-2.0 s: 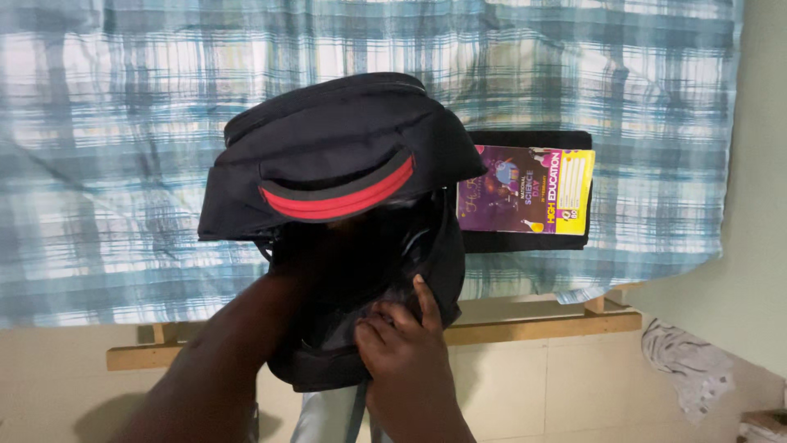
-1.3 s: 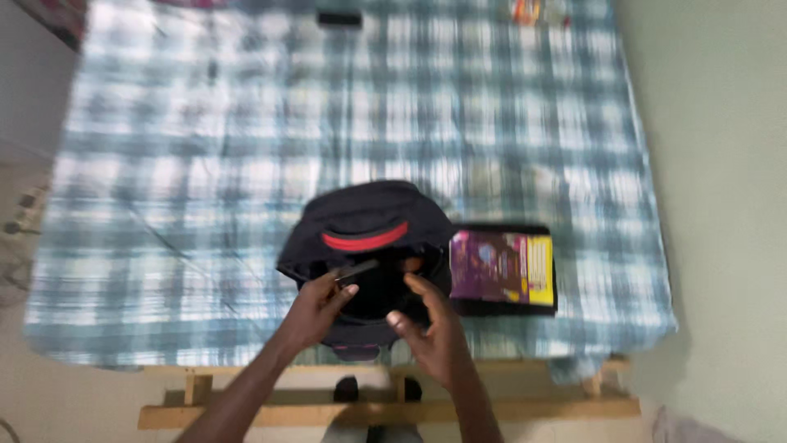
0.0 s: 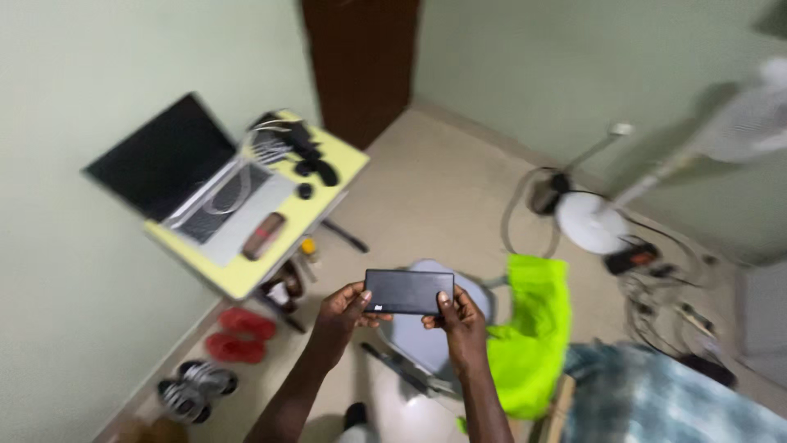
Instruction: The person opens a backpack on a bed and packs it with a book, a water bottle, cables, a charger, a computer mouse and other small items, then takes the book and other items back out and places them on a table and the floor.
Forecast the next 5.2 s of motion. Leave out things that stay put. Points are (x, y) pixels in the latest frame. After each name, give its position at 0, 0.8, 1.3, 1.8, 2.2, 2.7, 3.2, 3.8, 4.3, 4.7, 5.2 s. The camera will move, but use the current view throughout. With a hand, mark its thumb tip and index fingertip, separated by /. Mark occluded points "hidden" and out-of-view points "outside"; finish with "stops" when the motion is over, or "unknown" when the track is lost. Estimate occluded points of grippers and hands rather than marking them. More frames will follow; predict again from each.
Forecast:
black power bank: (409, 292) (286, 242) (275, 205) (275, 187) (275, 179) (266, 178) (275, 170) hidden hidden hidden hidden
left hand: (366, 293)/(378, 287) (274, 267)/(277, 273) (263, 225)/(263, 226) (260, 206)/(264, 204) (258, 200)/(262, 200) (261, 199)/(252, 207) (258, 196)/(253, 199) (249, 237)/(253, 241) (272, 261)/(279, 264) (285, 234)/(310, 235) (428, 335)/(470, 362)
right hand: (442, 293)/(436, 284) (299, 232)/(301, 232) (287, 205)/(291, 201) (285, 190)/(287, 185) (280, 182)/(281, 180) (268, 179)/(272, 180) (268, 171)/(276, 177) (268, 203)/(271, 197) (282, 255)/(281, 258) (350, 248)/(337, 240) outside/(495, 429)

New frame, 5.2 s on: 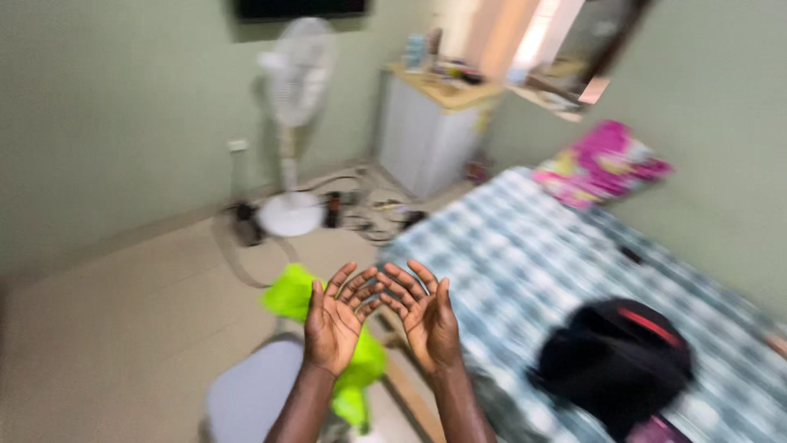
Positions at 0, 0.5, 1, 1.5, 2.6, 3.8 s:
left hand: (315, 281)/(354, 264) (621, 324)/(660, 335) (753, 349)/outside outside (750, 345)/(758, 361) (781, 358)/(766, 364)
right hand: (446, 279)/(407, 261) outside/(742, 365) outside outside outside outside

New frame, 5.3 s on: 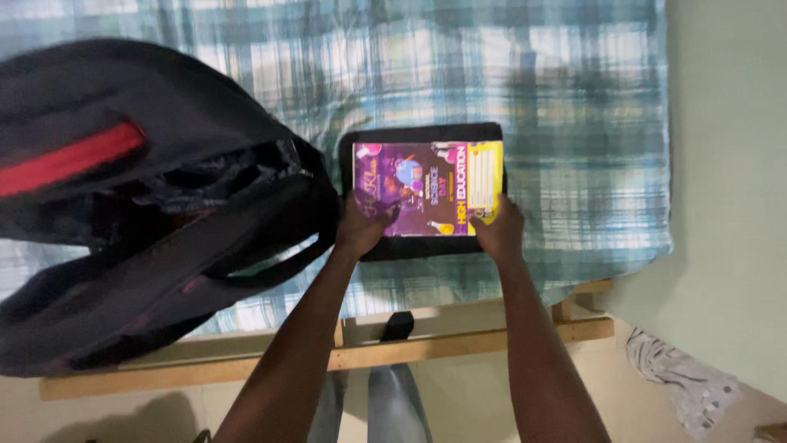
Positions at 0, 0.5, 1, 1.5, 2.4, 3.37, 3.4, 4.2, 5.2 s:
black backpack with red handle: (141, 203) (141, 203) (141, 203) (141, 203) (127, 320) (212, 238) (217, 240) (137, 260) (142, 242)
purple and yellow notebook: (427, 188) (430, 200) (481, 163) (289, 207) outside (141, 218) (144, 222) (347, 77) (429, 231)
left hand: (391, 213)/(364, 193) (376, 211)/(348, 205) (360, 179)/(328, 135) (91, 250)/(55, 209) outside (176, 380)/(173, 342) (180, 378)/(178, 343) (57, 422)/(43, 379) (382, 249)/(348, 247)
right hand: (471, 215)/(494, 197) (494, 211)/(507, 203) (553, 202)/(544, 184) (431, 224)/(423, 188) (63, 273)/(59, 229) (212, 221)/(223, 212) (215, 220)/(225, 211) (360, 196)/(385, 145) (451, 187)/(467, 157)

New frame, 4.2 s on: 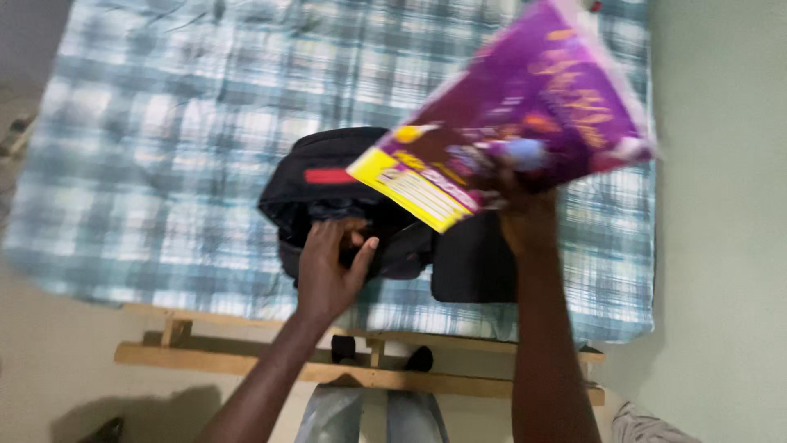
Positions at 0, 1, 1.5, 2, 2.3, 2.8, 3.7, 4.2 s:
purple and yellow notebook: (516, 123) (484, 239) (489, 241) (588, 252) (707, 362) outside outside outside
black laptop sleeve: (480, 258) (480, 258) (491, 239) (588, 258) (708, 369) outside outside outside
left hand: (382, 243)/(370, 227) (446, 249)/(420, 245) (451, 248)/(443, 241) (530, 222)/(528, 211) (644, 286)/(637, 275) outside outside outside
right hand: (506, 175)/(521, 154) (504, 210)/(518, 190) (531, 254)/(534, 248) (636, 304)/(643, 295) outside outside outside outside

